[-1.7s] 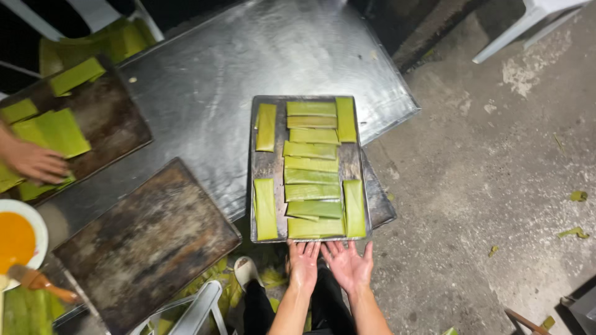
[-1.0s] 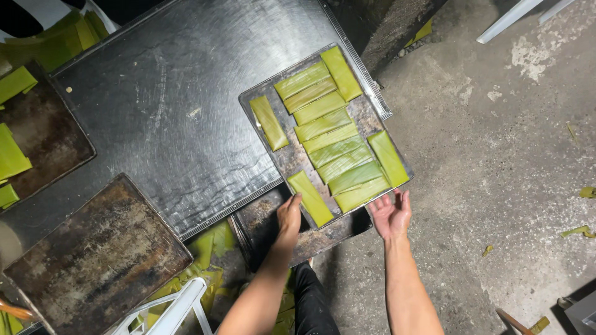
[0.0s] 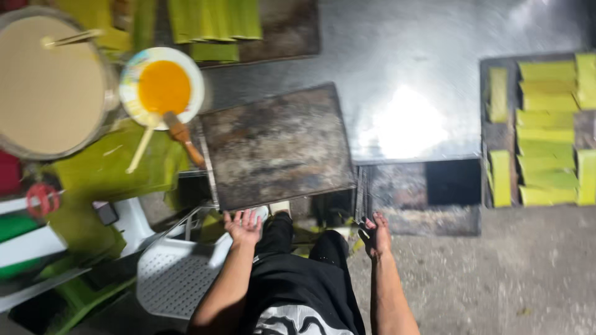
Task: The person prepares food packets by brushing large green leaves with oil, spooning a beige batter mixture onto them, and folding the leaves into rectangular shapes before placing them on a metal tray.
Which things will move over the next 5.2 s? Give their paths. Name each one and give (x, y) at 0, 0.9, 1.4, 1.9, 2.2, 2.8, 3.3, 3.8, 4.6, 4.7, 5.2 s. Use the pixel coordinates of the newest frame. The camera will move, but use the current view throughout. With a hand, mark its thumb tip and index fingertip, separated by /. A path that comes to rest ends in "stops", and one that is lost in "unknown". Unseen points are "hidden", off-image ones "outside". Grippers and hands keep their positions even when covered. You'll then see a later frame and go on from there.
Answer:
pale yellow long-handled spoon: (143, 146) (129, 154) (138, 156) (67, 163) (96, 157) (96, 157) (100, 152) (127, 103) (134, 164) (148, 175) (87, 137)
wooden-handled brush: (183, 138) (183, 138) (166, 132) (143, 147) (114, 191) (166, 141) (194, 146) stops
left hand: (222, 211)/(239, 208) (182, 188)/(173, 180) (159, 179)/(159, 177) (62, 188)/(60, 187) (75, 202)/(69, 196) (111, 214)/(109, 213) (120, 219)/(119, 208) (115, 215)/(111, 207) (112, 208)/(113, 204) stops
right hand: (375, 213)/(375, 211) (223, 181)/(224, 166) (192, 148)/(187, 137) (146, 159)/(142, 151) (126, 204)/(120, 192) (119, 165)/(125, 160) (91, 183)/(96, 171) (121, 122)/(116, 115) (121, 166)/(116, 163) (139, 179)/(129, 175) (78, 153)/(62, 148)

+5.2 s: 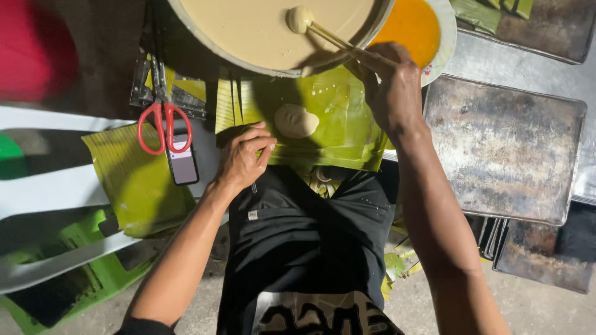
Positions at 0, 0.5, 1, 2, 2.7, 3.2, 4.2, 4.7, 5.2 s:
pale yellow long-handled spoon: (333, 39) (350, 45) stops
wooden-handled brush: (413, 119) (413, 119) (413, 119) (413, 119) (413, 119) (413, 119) (413, 119) (417, 88) (322, 138)
green banana leaf wrapper: (303, 121) (308, 125) (321, 133) (309, 132) (328, 149) (328, 146) (449, 194) stops
left hand: (271, 148)/(273, 145) (282, 152)/(280, 138) (290, 119)/(289, 109) (281, 119)/(269, 105) (304, 149)/(298, 121) (298, 154)/(306, 145) (381, 186)/(388, 181) (264, 153)/(271, 140) (269, 147)/(268, 134)
right hand: (362, 70)/(353, 50) (351, 137)/(351, 128) (367, 128)/(368, 119) (332, 155)/(345, 126) (364, 153)/(371, 130) (348, 159)/(357, 150) (461, 180)/(476, 177) (426, 106)/(417, 92) (347, 159)/(347, 150)

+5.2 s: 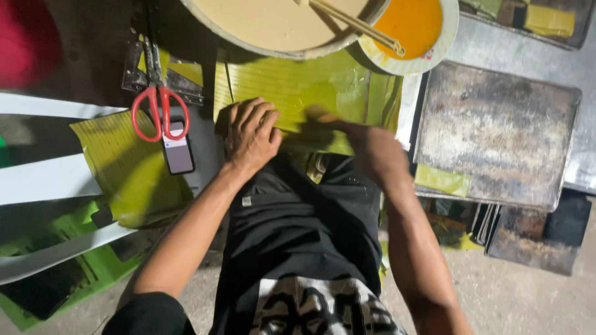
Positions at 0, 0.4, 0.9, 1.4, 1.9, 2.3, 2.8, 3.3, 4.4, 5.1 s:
pale yellow long-handled spoon: (352, 21) (352, 21) outside (349, 118) (365, 60) (374, 27) stops
wooden-handled brush: (333, 122) (440, 70) stops
green banana leaf wrapper: (298, 100) (298, 100) (298, 100) (298, 100) (319, 101) (325, 100) (318, 101) (319, 113) (319, 107) (429, 143)
left hand: (276, 133)/(277, 119) (281, 135)/(280, 125) (281, 133)/(281, 127) (284, 135)/(286, 130) (294, 116)/(292, 111) (286, 100)/(288, 78) (293, 106)/(293, 95) (285, 96)/(275, 79) (294, 120)/(306, 108) (359, 124)/(361, 125)
right hand: (355, 145)/(354, 137) (403, 75)/(409, 61) outside (380, 133)/(368, 121) (399, 93)/(394, 76) (361, 85)/(361, 84) (350, 115)/(345, 92) (337, 140)/(350, 108) (330, 123)/(335, 104) (441, 133)/(439, 131)

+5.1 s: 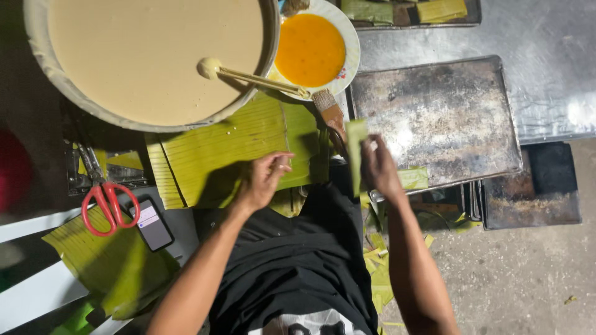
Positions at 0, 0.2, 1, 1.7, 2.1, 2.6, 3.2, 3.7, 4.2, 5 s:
pale yellow long-handled spoon: (253, 79) (253, 79) (253, 79) (253, 79) (230, 75) (292, 52) (280, 164) (245, 83) stops
wooden-handled brush: (333, 119) (333, 119) (299, 115) (327, 109) (333, 112) (341, 115) stops
green banana leaf wrapper: (356, 154) (366, 137) stops
green banana leaf wrapper: (233, 154) (233, 154) (233, 154) (233, 154) (233, 154) (233, 154) (233, 154) (241, 158) (247, 164) (247, 159)
left hand: (284, 160)/(290, 157) (244, 179)/(241, 169) (230, 187)/(230, 176) (221, 191)/(221, 185) (213, 191)/(211, 186) (216, 192)/(215, 189) (225, 203)/(225, 198) (227, 161)/(220, 144) (228, 181)/(225, 174) (225, 168)/(203, 148)
right hand: (365, 139)/(367, 136) (373, 126)/(385, 122) (316, 140)/(296, 124) (332, 127)/(332, 109) (269, 85)/(258, 69) (313, 52)/(313, 53) (303, 170)/(289, 158) (275, 152)/(252, 148) (277, 162)/(272, 151) (278, 152)/(278, 133)

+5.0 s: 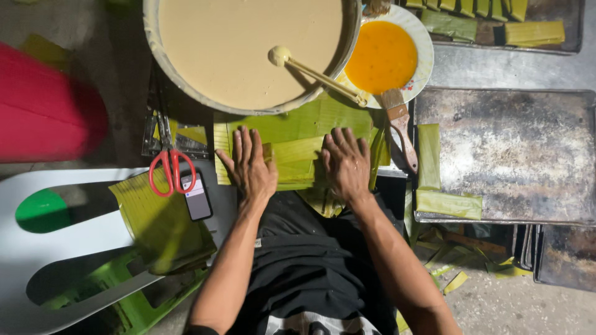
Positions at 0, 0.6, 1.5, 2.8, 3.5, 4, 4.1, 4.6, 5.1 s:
pale yellow long-handled spoon: (319, 77) (319, 77) (319, 77) (319, 77) (319, 77) (301, 66) (331, 20) (313, 126) (321, 168)
wooden-handled brush: (399, 126) (399, 126) (399, 126) (352, 123) (376, 127) (392, 120) stops
green banana leaf wrapper: (298, 154) (299, 148) (435, 167) stops
left hand: (271, 159)/(255, 135) (273, 168)/(272, 158) (426, 139)/(430, 141) (263, 192)/(268, 192) (249, 196)/(255, 180) (246, 188)/(251, 176) (252, 186)/(254, 178) (253, 181)/(251, 174) (255, 187)/(256, 183)
right hand: (326, 153)/(329, 135) (308, 145)/(319, 138) (433, 191)/(450, 181) (368, 148)/(367, 136) (383, 149)/(384, 131) (330, 69)/(315, 60) (358, 38)/(348, 29) (347, 134)/(331, 125) (349, 182)/(331, 163)

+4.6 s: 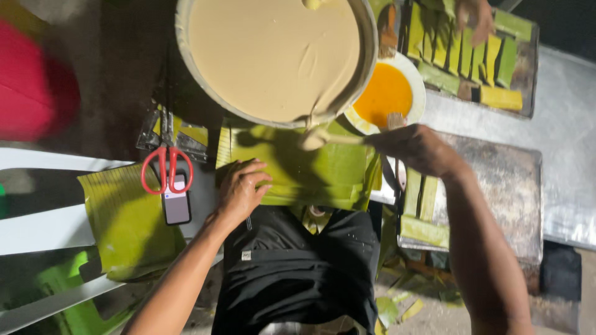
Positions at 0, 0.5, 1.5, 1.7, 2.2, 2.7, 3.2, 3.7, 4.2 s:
pale yellow long-handled spoon: (346, 140) (338, 180) (354, 104) stops
green banana leaf wrapper: (300, 166) (300, 166) (303, 161) (303, 171) (310, 168) (329, 172) (320, 165) (379, 189) (449, 183)
left hand: (267, 185)/(267, 178) (268, 191)/(270, 187) (275, 164)/(278, 157) (267, 169)/(266, 160) (288, 158)/(284, 145) (292, 164)/(294, 140) (292, 175)/(301, 167) (324, 168)/(329, 154) (291, 177)/(293, 163)
right hand: (379, 152)/(366, 142) (363, 197)/(350, 177) (335, 171)/(325, 160) (330, 189)/(333, 162) (332, 193)/(343, 167) (357, 183)/(372, 166) (327, 181)/(326, 151) (380, 203)/(377, 193) (437, 190)/(462, 182)

